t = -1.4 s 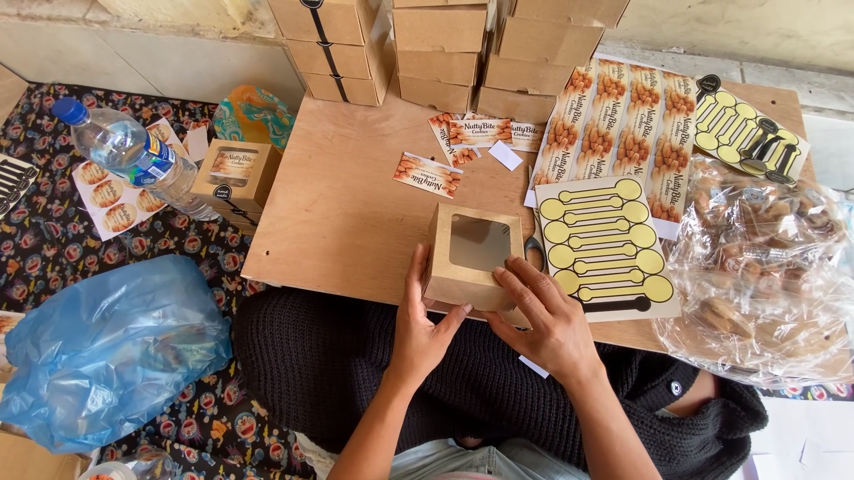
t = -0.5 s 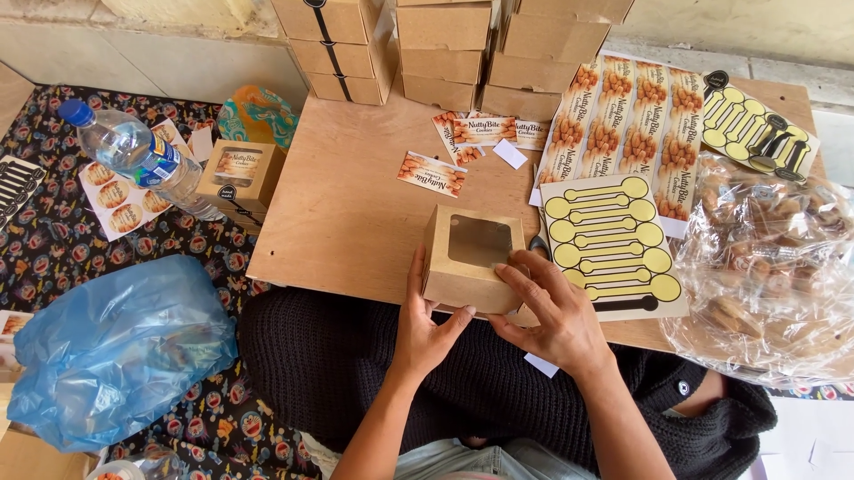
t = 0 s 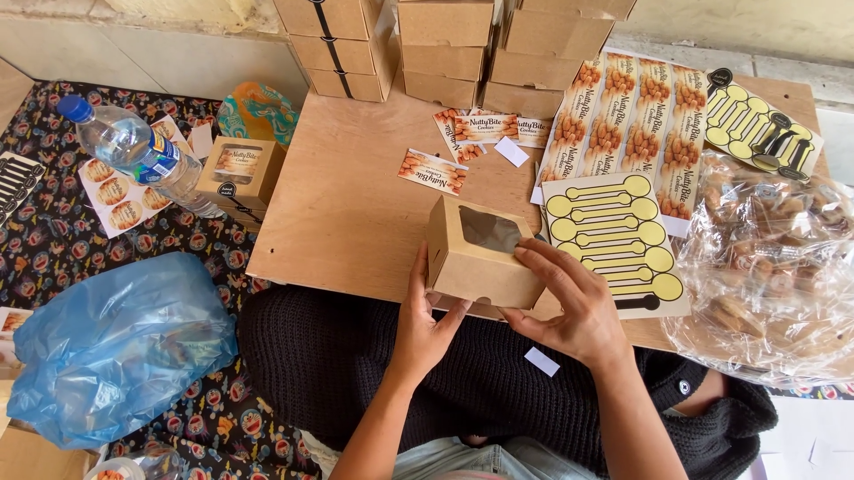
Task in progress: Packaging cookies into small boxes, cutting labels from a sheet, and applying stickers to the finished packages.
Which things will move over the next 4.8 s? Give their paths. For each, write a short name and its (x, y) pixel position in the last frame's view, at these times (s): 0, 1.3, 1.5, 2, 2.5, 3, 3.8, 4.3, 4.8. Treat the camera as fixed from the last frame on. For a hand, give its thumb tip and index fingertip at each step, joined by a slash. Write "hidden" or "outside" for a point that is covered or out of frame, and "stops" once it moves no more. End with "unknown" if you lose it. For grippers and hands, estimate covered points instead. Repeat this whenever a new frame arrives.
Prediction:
kraft cardboard box with window lid: (486, 256) (488, 233) (484, 232) (487, 231) (490, 212) stops
small clear cookie packet: hidden hidden hidden hidden (742, 313) (742, 313) (742, 313) (742, 313) (763, 343)
left hand: (472, 301)/(422, 242) (465, 302)/(459, 273) (463, 303)/(458, 274) (467, 303)/(461, 275) (462, 303)/(449, 265) (458, 314)/(434, 263) (736, 362)/(781, 334) (702, 359)/(735, 343) (798, 365)/(819, 308)
right hand: (504, 303)/(517, 251) (524, 138)/(521, 130) (479, 202)/(486, 206) (481, 214)/(491, 219) (503, 269)/(511, 250) (518, 318)/(530, 274) (822, 349)/(803, 318) (786, 323)/(787, 312) (830, 363)/(828, 356)

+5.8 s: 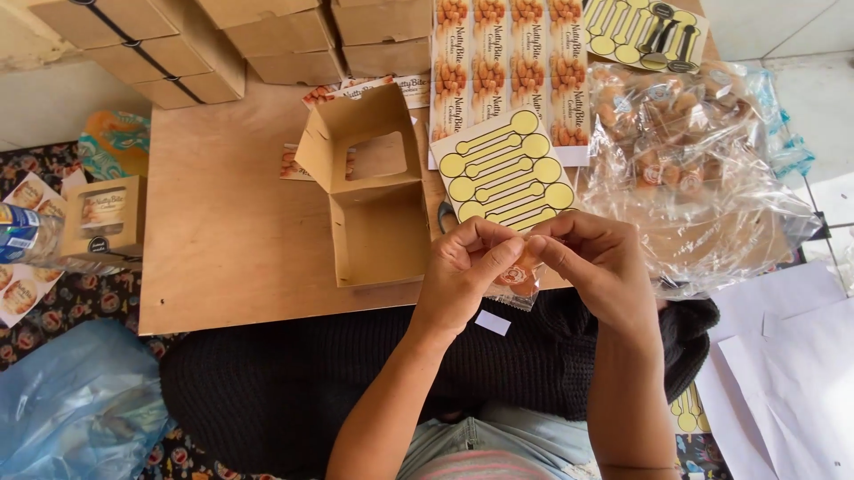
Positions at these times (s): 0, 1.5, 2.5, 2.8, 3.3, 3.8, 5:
small clear cookie packet: (519, 271) (383, 238) (363, 224) (373, 220) (364, 221) stops
left hand: (530, 247)/(524, 241) (324, 267)/(315, 232) (333, 269)/(320, 232) (331, 266)/(319, 233) (411, 247)/(415, 209) (639, 261)/(679, 248) (538, 208)/(518, 154)
right hand: (526, 244)/(525, 243) (364, 205)/(367, 208) (356, 213)/(358, 221) (374, 205)/(365, 205) (444, 227)/(436, 212) (706, 246)/(701, 243) (542, 232)/(563, 174)

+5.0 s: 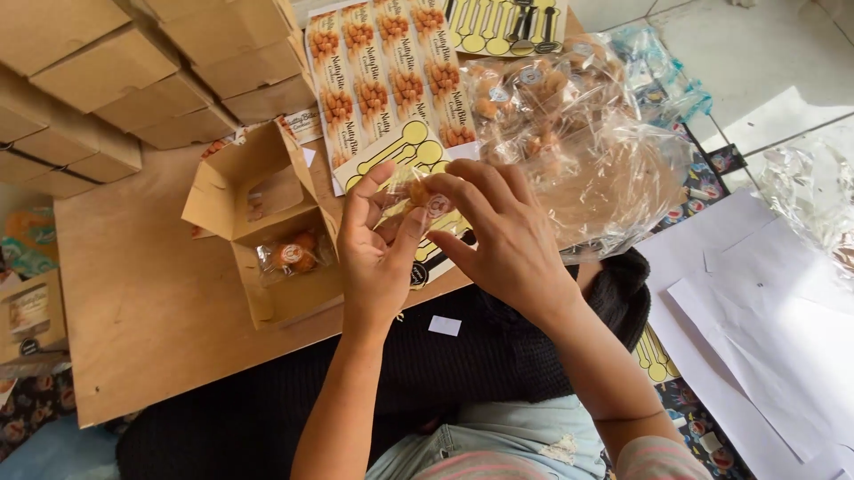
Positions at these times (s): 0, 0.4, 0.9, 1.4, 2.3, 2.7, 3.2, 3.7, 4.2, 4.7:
small clear cookie packet: (424, 199) (262, 249) (283, 296) (281, 302) (302, 293) stops
small clear cookie packet: hidden hidden hidden hidden hidden hidden hidden (561, 222) (451, 241) (404, 260)
left hand: (419, 209)/(388, 162) (261, 255)/(224, 210) (226, 314)/(222, 286) (237, 313)/(232, 284) (264, 287)/(227, 247) (510, 248)/(530, 221) (533, 230)/(531, 179) (558, 234)/(547, 182) (430, 249)/(421, 221) (400, 282)/(380, 257)
right hand: (432, 231)/(426, 173) (284, 271)/(242, 230) (304, 311)/(283, 285) (306, 295)/(298, 283) (322, 257)/(307, 249) (574, 208)/(576, 206) (543, 187)/(583, 183) (569, 256)/(576, 205) (463, 273)/(476, 227) (417, 235)/(418, 223)

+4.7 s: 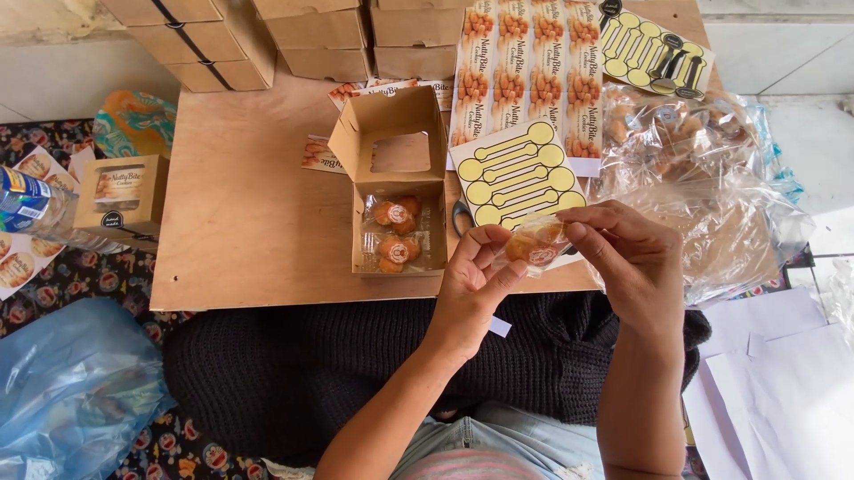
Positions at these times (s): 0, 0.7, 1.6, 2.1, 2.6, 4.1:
small clear cookie packet: (538, 245) (450, 206) (397, 217) (395, 213) hidden (450, 221)
left hand: (527, 266)/(508, 236) (449, 225)/(433, 167) (367, 216)/(384, 196) (368, 237)/(378, 237) (424, 221)/(424, 197) (685, 233)/(691, 194)
right hand: (565, 225)/(565, 214) (460, 186)/(468, 183) (417, 204)/(416, 201) (409, 230)/(409, 214) (497, 224)/(503, 204) (669, 266)/(669, 264)

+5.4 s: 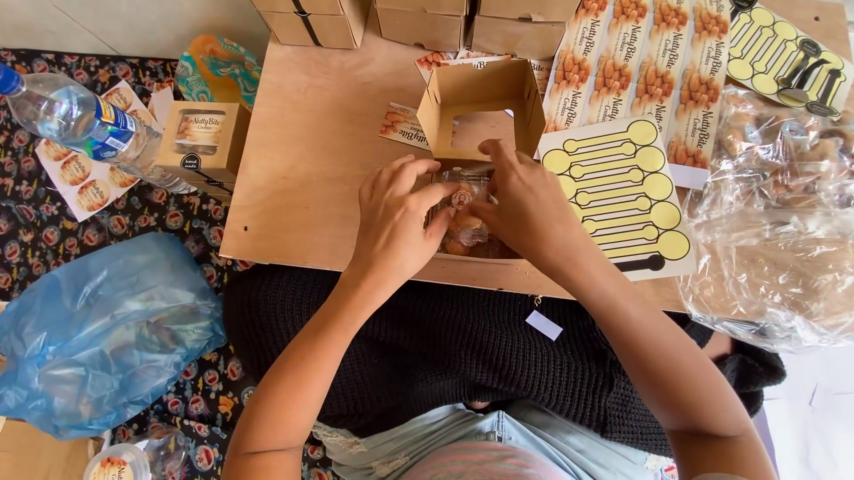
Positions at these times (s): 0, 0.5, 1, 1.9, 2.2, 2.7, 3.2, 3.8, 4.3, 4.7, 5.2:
kraft cardboard box with window lid: (480, 167) (480, 167) (480, 167) (480, 167) (480, 167) (480, 167) (480, 167) (480, 167) (472, 175) (466, 180) (466, 180)
yellow seal sticker sheet: (615, 199) (615, 199) (615, 199) (615, 199) (615, 199) (615, 199) (615, 199) (615, 199) (615, 199) (615, 199) (601, 216)
left hand: (448, 209)/(456, 191) (451, 219)/(457, 192) (458, 221)/(463, 194) (468, 218)/(467, 187) (465, 217)/(465, 188) (468, 220)/(470, 183) (455, 209)/(453, 175) (453, 208)/(450, 171) (421, 230)/(410, 191) (384, 238)/(371, 197) (391, 232)/(372, 192)
right hand: (467, 204)/(484, 153) (504, 205)/(498, 193) (500, 224)/(501, 223) (498, 233)/(507, 212) (512, 214)/(520, 214) (515, 228)/(513, 218) (546, 198)/(546, 186) (611, 205)/(612, 184) (504, 264)/(520, 218) (547, 251)/(574, 210) (640, 243)/(691, 203)

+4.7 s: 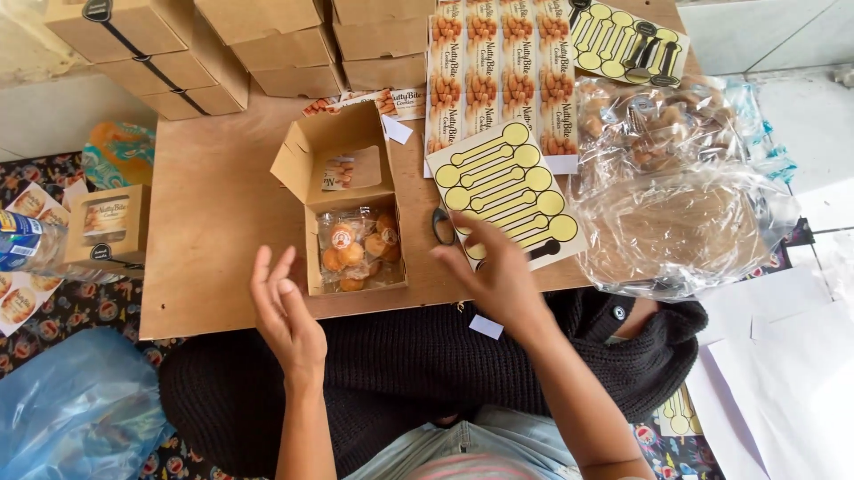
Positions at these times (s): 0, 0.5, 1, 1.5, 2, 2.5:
yellow seal sticker sheet: (504, 199) (492, 212) (573, 170) (654, 64) (628, 79) (628, 79)
left hand: (283, 283)/(264, 248) (287, 276)/(265, 243) (248, 294)/(246, 242) (251, 296)/(255, 250) (324, 271)/(295, 225) (463, 274)/(462, 236)
right hand: (435, 257)/(451, 214) (526, 228)/(556, 183) (618, 163)/(619, 152) (713, 59)/(721, 34) (673, 81)/(715, 52) (446, 236)/(458, 214)

